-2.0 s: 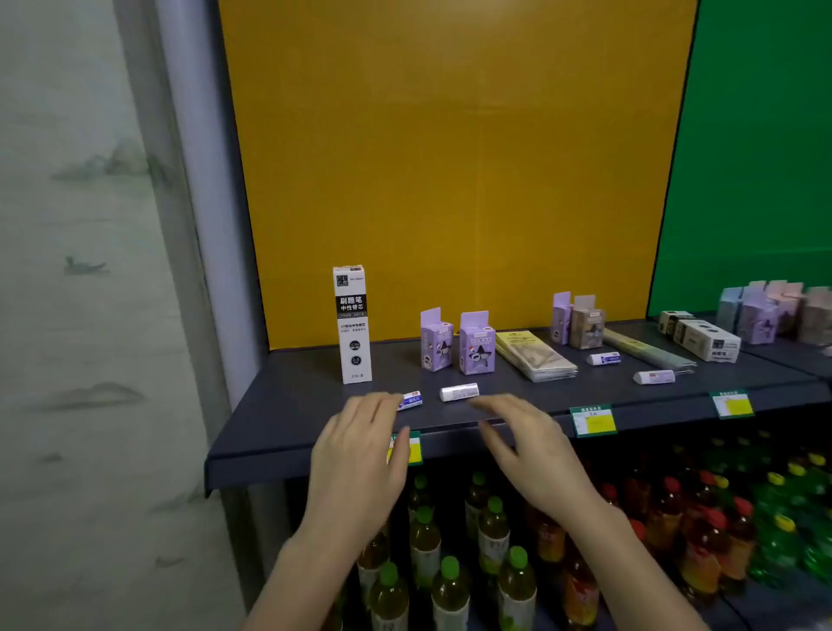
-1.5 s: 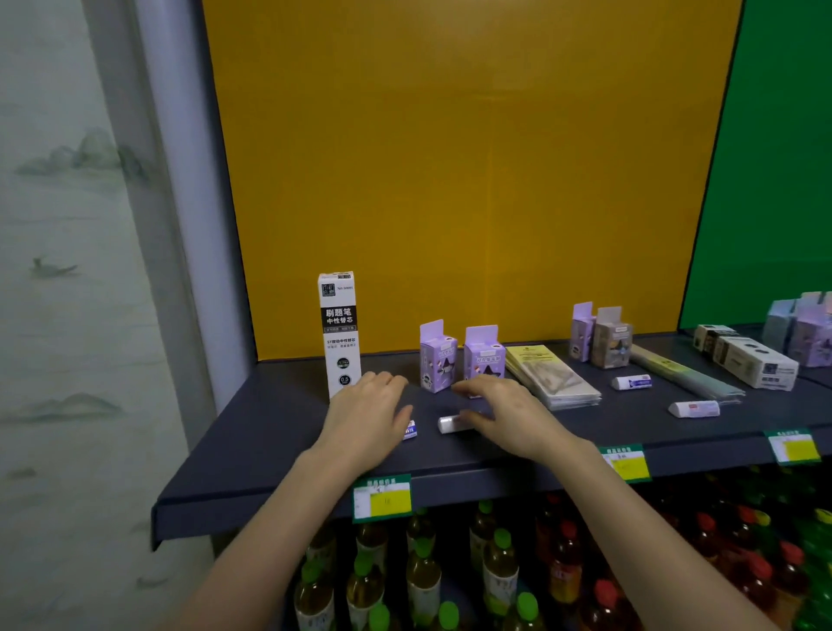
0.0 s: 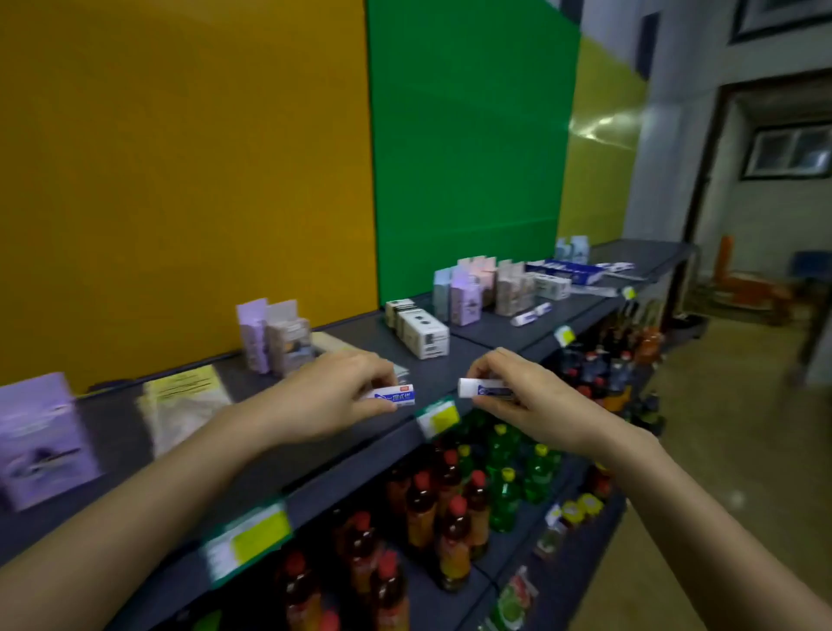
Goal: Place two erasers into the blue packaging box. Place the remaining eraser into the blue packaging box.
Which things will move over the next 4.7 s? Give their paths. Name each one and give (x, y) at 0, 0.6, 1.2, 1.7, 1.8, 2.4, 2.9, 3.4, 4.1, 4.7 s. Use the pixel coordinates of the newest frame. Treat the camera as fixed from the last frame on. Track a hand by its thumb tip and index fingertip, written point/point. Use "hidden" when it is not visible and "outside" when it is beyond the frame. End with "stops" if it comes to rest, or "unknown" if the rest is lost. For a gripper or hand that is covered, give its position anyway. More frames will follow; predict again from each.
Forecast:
white eraser with blue sleeve: (393, 396) (603, 327) (619, 275) (608, 263) (602, 263) (566, 259) (562, 267) (563, 267) hidden hidden
white eraser with blue sleeve: (482, 388) (663, 323) (654, 274) (628, 259) (619, 257) (570, 258) (566, 265) (566, 265) hidden hidden
left hand: (406, 393)/(398, 385) (612, 327)/(600, 322) (624, 276)/(613, 274) (610, 262)/(601, 262) (604, 263)/(595, 262) (568, 259)/(559, 258) (563, 265)/(554, 266) (562, 264)/(555, 265) (608, 253)/(601, 254) (612, 265)/(603, 267)
right hand: (470, 394)/(470, 383) (652, 328)/(649, 320) (646, 277)/(642, 273) (623, 263)/(618, 261) (614, 261)/(609, 258) (569, 260)/(560, 258) (565, 266)/(555, 265) (565, 265)/(557, 265) (618, 250)/(611, 249) (621, 266)/(612, 264)

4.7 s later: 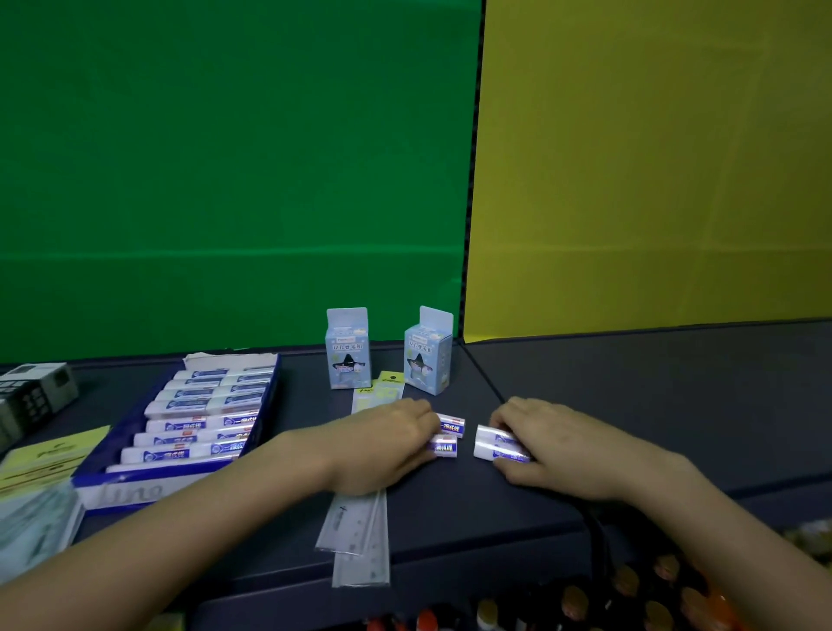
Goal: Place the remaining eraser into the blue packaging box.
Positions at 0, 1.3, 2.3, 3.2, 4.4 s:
pair of white and blue erasers: (446, 436) (271, 377) (135, 388) (164, 413) (131, 411)
pair of white and blue erasers: (501, 446) (413, 396) (214, 380) (226, 402) (217, 396)
left hand: (439, 445)/(427, 437) (292, 389)/(282, 384) (131, 403)/(132, 399) (167, 414)/(171, 403) (127, 425)/(137, 406)
right hand: (490, 457)/(490, 431) (395, 397)/(392, 408) (179, 386)/(196, 382) (192, 418)/(214, 403) (203, 390)/(202, 392)

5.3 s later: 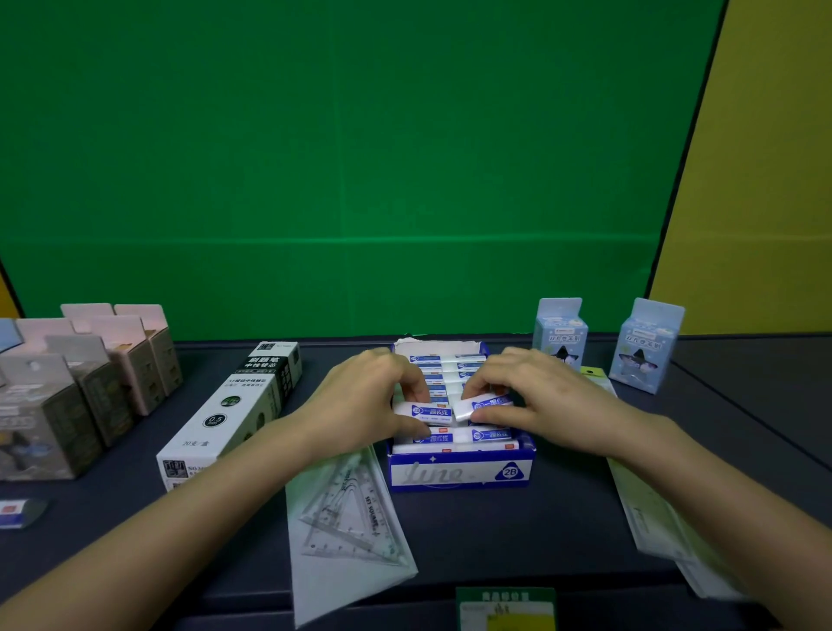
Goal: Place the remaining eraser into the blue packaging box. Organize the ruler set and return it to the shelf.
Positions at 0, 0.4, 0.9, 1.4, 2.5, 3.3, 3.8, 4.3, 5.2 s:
long packaged rulers with yellow labels: (646, 501) (646, 501) (646, 501) (652, 481) (744, 461) (730, 444) (652, 446) outside outside
packaged set squares with yellow labels: (347, 520) (347, 520) (347, 520) (347, 520) (349, 480) (331, 491) (243, 534) hidden hidden
left hand: (440, 428)/(431, 396) (436, 427)/(432, 401) (439, 421)/(432, 405) (537, 423)/(521, 424) (415, 481)/(305, 471) (396, 527)/(295, 413) (337, 547)/(288, 506) unknown
right hand: (464, 411)/(457, 394) (463, 416)/(456, 396) (457, 411)/(457, 400) (608, 431)/(654, 453) (690, 439)/(736, 469) (686, 425)/(680, 439) (611, 425)/(595, 438) outside unknown

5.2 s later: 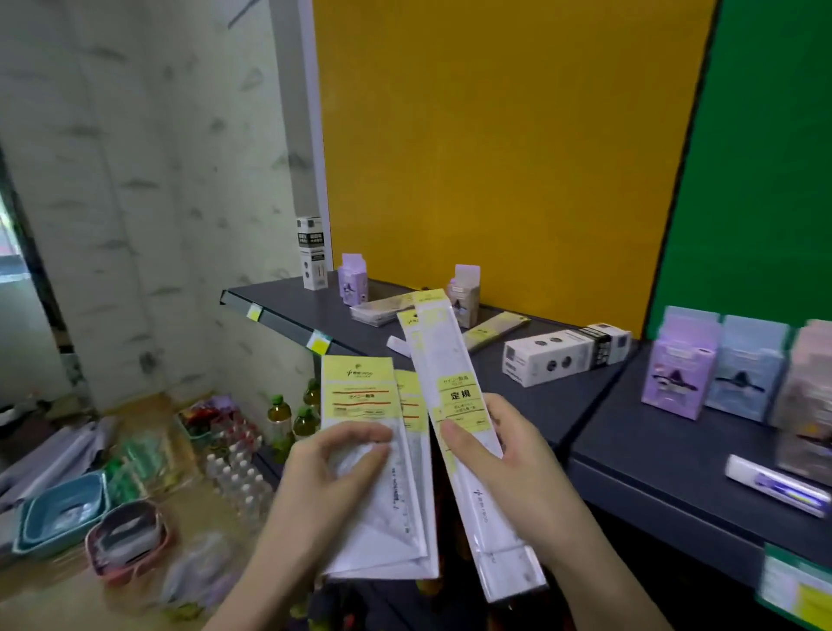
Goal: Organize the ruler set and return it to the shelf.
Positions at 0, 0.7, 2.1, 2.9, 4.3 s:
long packaged rulers with yellow labels: (465, 429) (366, 276) (334, 274) (442, 320) (351, 269)
packaged set squares with yellow labels: (377, 468) (335, 305) (352, 287) (351, 292) (339, 273)
left hand: (393, 444)/(400, 439) (357, 298)/(362, 307) (374, 283)/(382, 287) (362, 289)/(370, 268) (344, 269)/(350, 262)
right hand: (442, 416)/(435, 402) (413, 305)/(403, 303) (392, 287)/(399, 310) (488, 319)/(485, 331) (399, 294)/(398, 305)

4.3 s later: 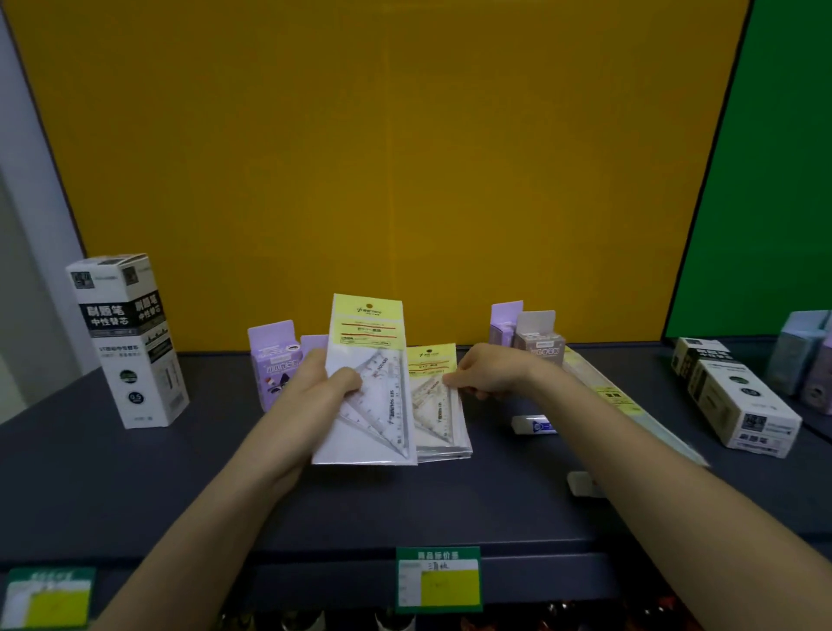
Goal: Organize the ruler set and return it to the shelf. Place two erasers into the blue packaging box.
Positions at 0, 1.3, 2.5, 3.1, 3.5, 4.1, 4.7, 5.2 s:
packaged set squares with yellow labels: (367, 384) (430, 399) stops
white eraser with blue sleeve: (533, 424) hidden (535, 424) (606, 375) (736, 414) outside outside outside
white eraser with blue sleeve: (585, 484) (585, 484) (585, 484) (597, 480) (621, 428) outside outside outside
left hand: (358, 369)/(370, 351) (411, 396)/(428, 376) (523, 420)/(533, 426) (646, 479)/(626, 466) (679, 446)/(665, 434) outside outside outside
right hand: (439, 375)/(461, 397) (446, 383)/(433, 388) (544, 429)/(530, 405) (620, 380)/(620, 383) (760, 418)/(748, 428) outside outside outside

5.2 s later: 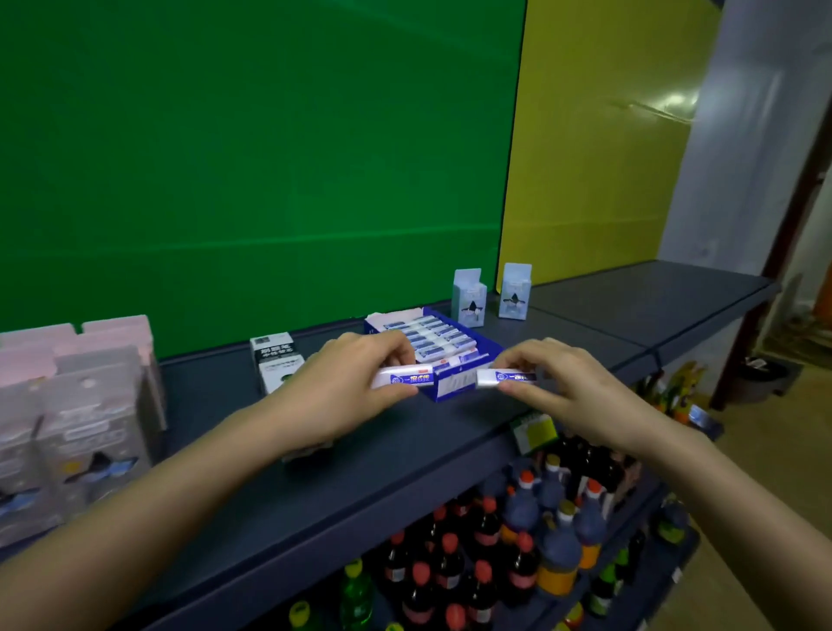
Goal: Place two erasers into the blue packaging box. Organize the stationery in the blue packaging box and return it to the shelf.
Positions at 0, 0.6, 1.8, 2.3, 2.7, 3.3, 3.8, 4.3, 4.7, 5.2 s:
white eraser with blue sleeve: (504, 377) (478, 329) (468, 353) hidden hidden hidden hidden hidden hidden hidden
white eraser with blue sleeve: (404, 377) (459, 340) (456, 354) hidden hidden hidden hidden hidden hidden hidden
small light blue carton: (468, 298) (468, 298) (468, 298) (468, 298) (472, 298) (491, 260) (371, 406) hidden hidden outside
small light blue carton: (515, 291) (515, 291) (515, 291) (523, 294) (499, 299) (492, 266) (403, 329) outside outside outside
left hand: (421, 384)/(413, 373) (463, 347)/(445, 338) (447, 361)/(441, 355) (482, 300)/(466, 289) (483, 307)/(446, 275) (505, 270)/(476, 256) (407, 426)/(335, 387) unknown
right hand: (495, 382)/(489, 372) (477, 331)/(465, 324) (468, 352)/(457, 349) (530, 279)/(524, 267) (520, 301)/(517, 277) (522, 270)/(522, 249) (482, 321)/(434, 298) outside outside outside

